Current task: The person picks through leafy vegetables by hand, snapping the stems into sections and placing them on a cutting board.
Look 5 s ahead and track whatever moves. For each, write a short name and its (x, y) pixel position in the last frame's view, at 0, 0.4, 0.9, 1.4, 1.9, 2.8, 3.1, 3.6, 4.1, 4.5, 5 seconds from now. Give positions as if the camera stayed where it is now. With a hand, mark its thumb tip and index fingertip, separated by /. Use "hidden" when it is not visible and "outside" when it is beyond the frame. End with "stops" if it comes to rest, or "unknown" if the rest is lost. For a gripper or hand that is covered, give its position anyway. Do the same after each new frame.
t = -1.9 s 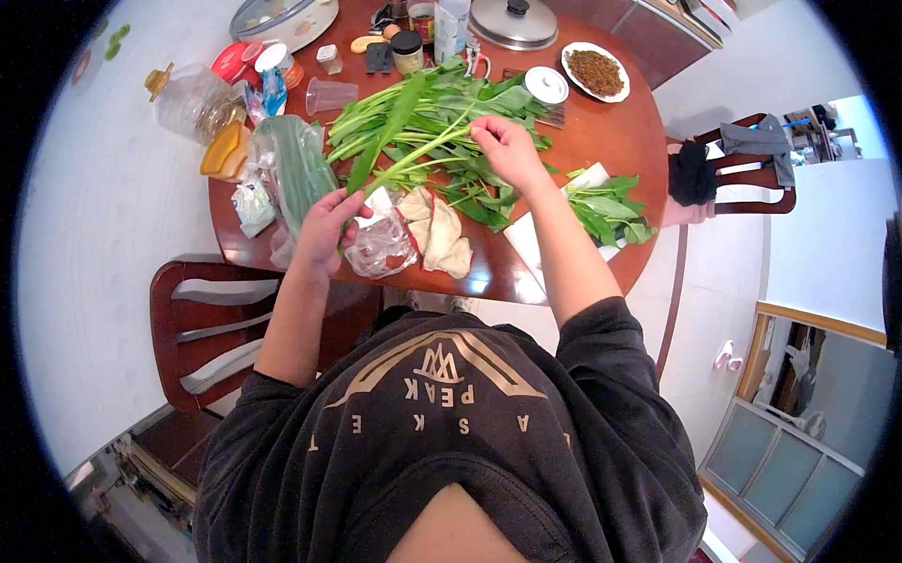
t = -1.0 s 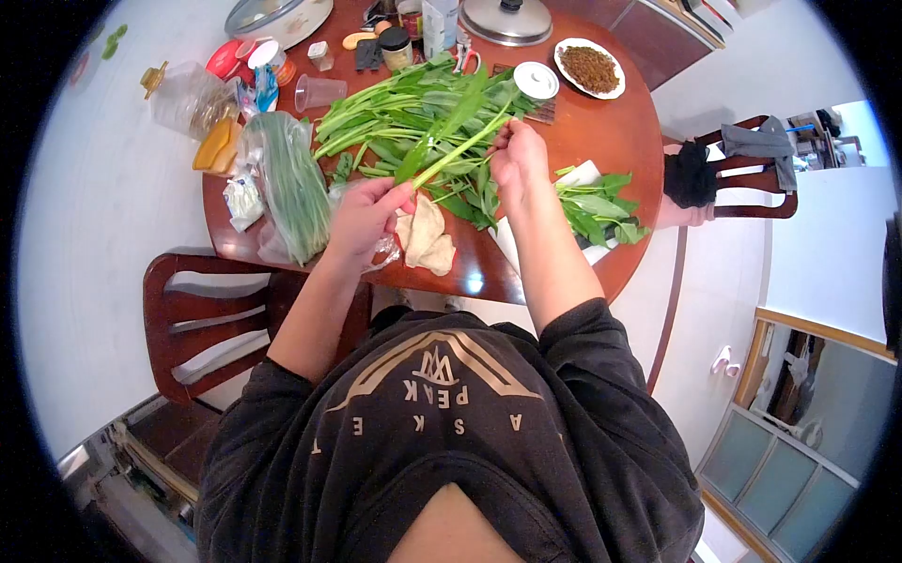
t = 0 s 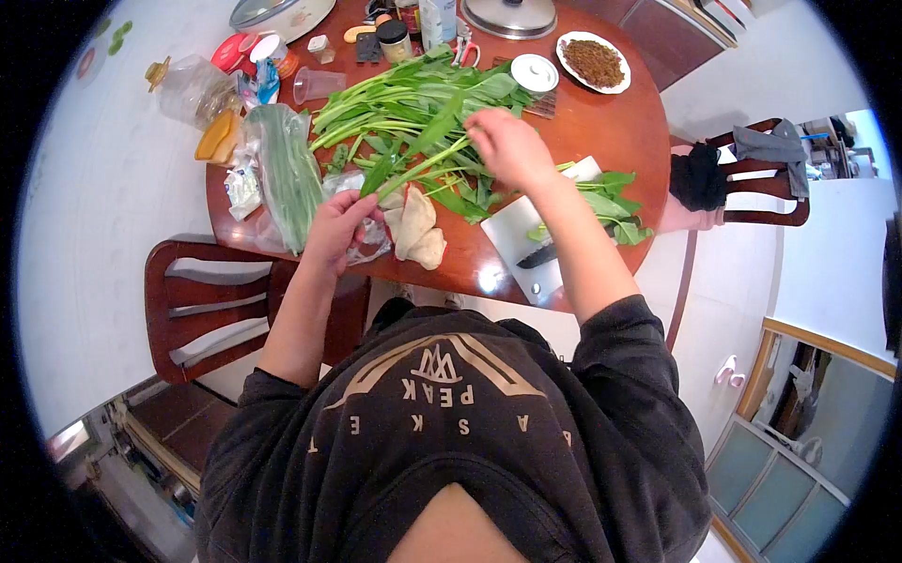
leafy green stalk: (417, 167) (413, 171) (378, 175) (369, 171) (358, 170) (343, 170) (360, 154) (350, 162) (361, 170) (365, 171) (371, 167)
left hand: (371, 198)/(373, 203) (377, 200)/(379, 204) (341, 204)/(346, 208) (333, 201)/(336, 207) (327, 193)/(334, 197) (326, 182)/(331, 187) (338, 162)/(342, 169) (336, 168)/(339, 174) (347, 180)/(351, 182) (351, 178)/(355, 183) (361, 169)/(367, 173)
right hand: (475, 131)/(478, 125) (484, 137)/(489, 140) (426, 151)/(423, 143) (419, 130)/(417, 131) (402, 145)/(402, 148) (368, 164)/(371, 159) (395, 133)/(392, 142) (431, 170)/(435, 166) (448, 129)/(448, 128) (390, 168)/(390, 161) (394, 159)/(397, 165)

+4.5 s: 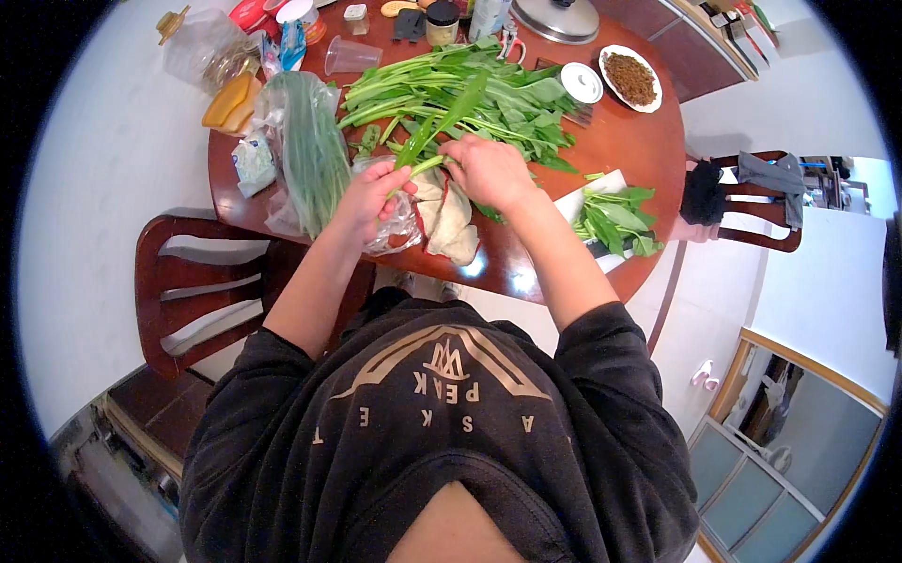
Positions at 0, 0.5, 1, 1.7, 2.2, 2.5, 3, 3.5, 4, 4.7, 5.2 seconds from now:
leafy green stalk: (423, 163) (424, 158) (409, 156) (421, 152) (435, 167) (447, 175) hidden hidden hidden hidden hidden
branching leafy green stalk: hidden hidden hidden hidden (465, 122) (465, 122) (465, 122) (473, 129) (461, 129) (455, 145) (458, 157)
left hand: (407, 169)/(409, 174) (414, 159)/(419, 164) (407, 161)/(409, 163) (422, 160)/(423, 162) (435, 183)/(436, 185) (445, 195)/(445, 196) (427, 133)/(443, 121) (428, 126)/(431, 112) (415, 144)/(416, 141) (423, 179)/(423, 170) (429, 191)/(429, 175)
right hand: (454, 165)/(451, 156) (450, 153)/(450, 160) (432, 153)/(433, 147) (466, 144)/(459, 146) (464, 170)/(468, 159) (531, 158)/(527, 159) (656, 188)/(666, 190) (597, 203)/(611, 182) (508, 146)/(506, 136) (494, 135)/(487, 122) (483, 160)/(483, 157)

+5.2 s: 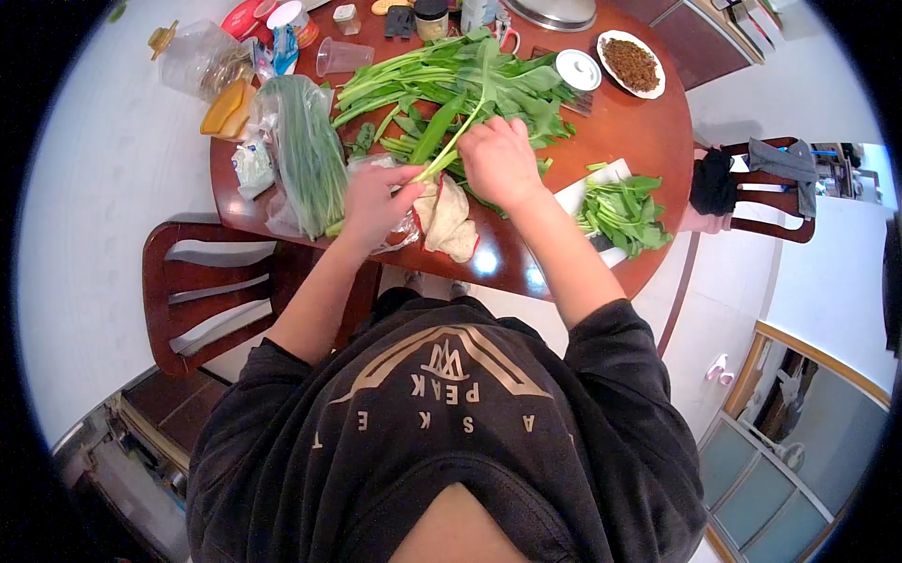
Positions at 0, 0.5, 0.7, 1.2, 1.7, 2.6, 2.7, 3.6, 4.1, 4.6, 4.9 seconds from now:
branching leafy green stalk: (443, 152) (445, 149) (444, 149) (450, 166) (443, 160) (437, 157) (436, 153) (439, 151) (425, 173) (432, 141) (430, 135)
left hand: (417, 188)/(417, 172) (423, 180)/(422, 171) (420, 181)/(421, 174) (419, 204)/(417, 195) (418, 196)/(416, 189) (419, 183)/(422, 181) (418, 178)/(419, 174) (424, 172)/(426, 163) (416, 184)/(419, 175) (420, 161)/(423, 160) (417, 152)/(420, 151)
right hand: (471, 153)/(471, 150) (530, 129)/(525, 124) (513, 158)/(511, 151) (496, 127)/(490, 122) (489, 127)/(486, 125) (487, 127)/(487, 130) (477, 127)/(480, 121) (502, 106)/(494, 110) (449, 169)/(448, 166) (460, 130)/(462, 133) (478, 105)/(470, 111)

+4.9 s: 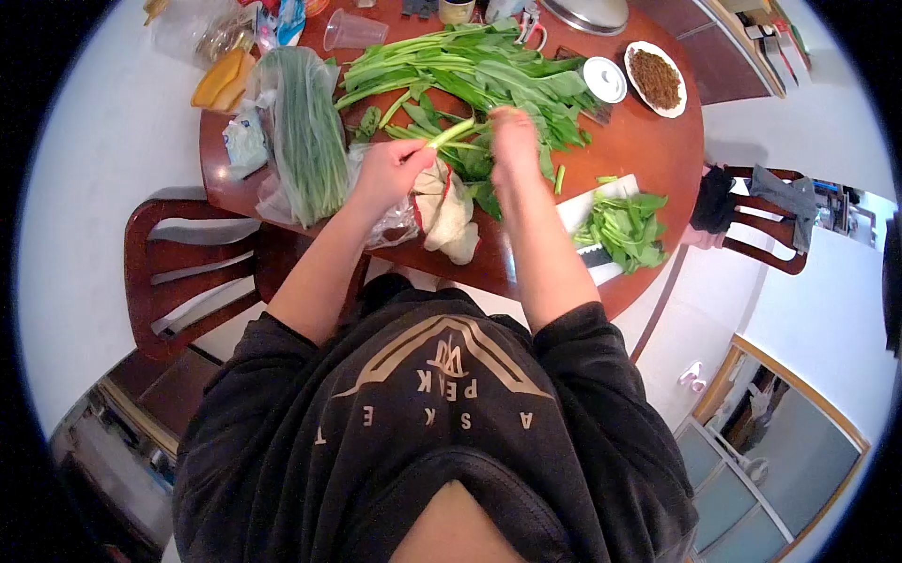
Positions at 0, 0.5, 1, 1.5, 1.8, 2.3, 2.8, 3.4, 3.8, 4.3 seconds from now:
branching leafy green stalk: (447, 137) (420, 158) (432, 157) (453, 162) (462, 167) (487, 191) (506, 204) (496, 178) (461, 172) (442, 211)
handful of leafy stem sections: hidden hidden hidden (572, 153) (545, 173) (587, 184) (554, 212) (512, 206) (527, 160) (490, 206)
left hand: (431, 153)/(433, 151) (413, 168)/(413, 160) (423, 164)/(424, 162) (426, 172)/(434, 175) (439, 179)/(445, 178) (479, 212)/(486, 198) (493, 220)/(490, 206) (486, 193)/(486, 182) (445, 185)/(447, 175) (434, 208)/(439, 206)
right hand: (500, 107)/(490, 111) (444, 154)/(443, 153) (494, 118)/(484, 121) (565, 150)/(563, 141) (540, 173)/(538, 165) (578, 172)/(572, 163) (537, 211)/(532, 199) (535, 155)/(531, 161) (519, 147)/(524, 132) (460, 213)/(459, 207)

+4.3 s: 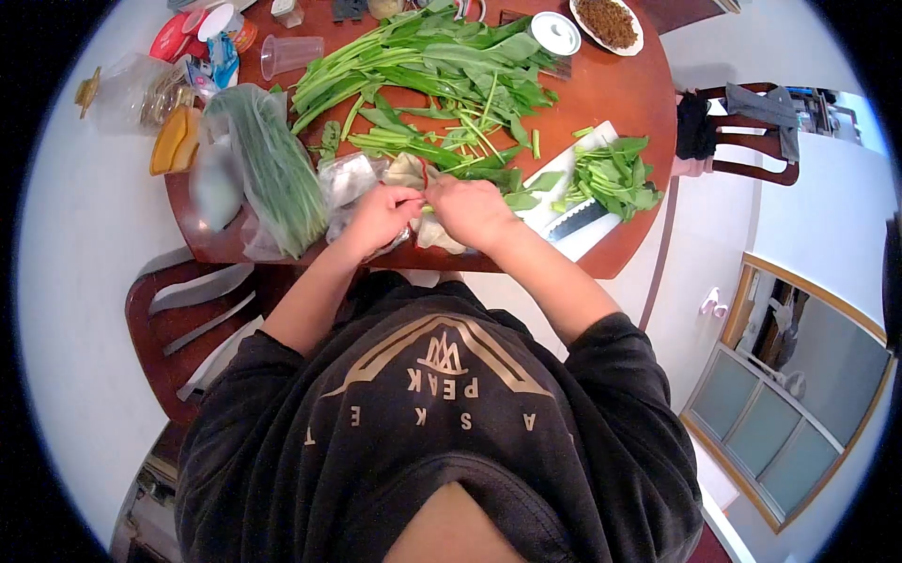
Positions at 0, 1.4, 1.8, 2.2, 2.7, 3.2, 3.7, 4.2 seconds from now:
branching leafy green stalk: (426, 207) (433, 191) (469, 187) (458, 166) hidden hidden hidden hidden
handful of leafy stem sections: (472, 190) (483, 202) (505, 209) (668, 171) (636, 169) (636, 169) (636, 169) hidden
short green stem piece: (536, 144) (536, 144) (536, 144) (536, 144) (536, 144) (553, 150) (578, 166) hidden
left hand: (417, 207)/(422, 202) (418, 195)/(423, 191) (447, 205)/(450, 200) (446, 173)/(457, 165) (443, 154)/(447, 146) (525, 158)/(522, 144) (576, 174)/(577, 163) (557, 205)/(561, 192)
right hand: (443, 205)/(441, 199) (471, 201)/(473, 193) (494, 183)/(489, 185) (662, 159)/(662, 154) (556, 146)/(561, 140) (554, 158)/(554, 157) (589, 175)/(590, 170) (591, 132)/(583, 127)

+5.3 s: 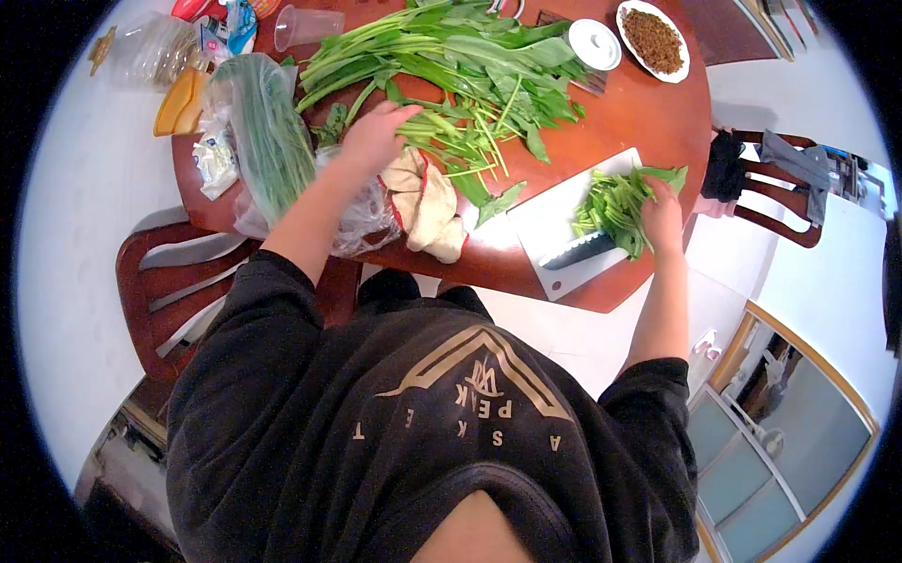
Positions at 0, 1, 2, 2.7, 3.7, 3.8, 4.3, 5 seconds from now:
thick green stem sections: (420, 129) (411, 126) (392, 141) (456, 203) hidden hidden hidden hidden
left hand: (402, 138)/(416, 108) (379, 130)/(384, 122) (363, 150)/(368, 145) (445, 209)/(444, 199) (428, 145)/(431, 125) (421, 148)/(424, 128) (329, 79)/(327, 61) (375, 154)/(380, 131)
right hand: (653, 200)/(648, 177) (453, 126)/(448, 123) (473, 113)/(465, 116) (471, 204)/(469, 198) (584, 190)/(577, 182) (611, 194)/(605, 186) (646, 215)/(648, 205) (533, 178)/(529, 166)

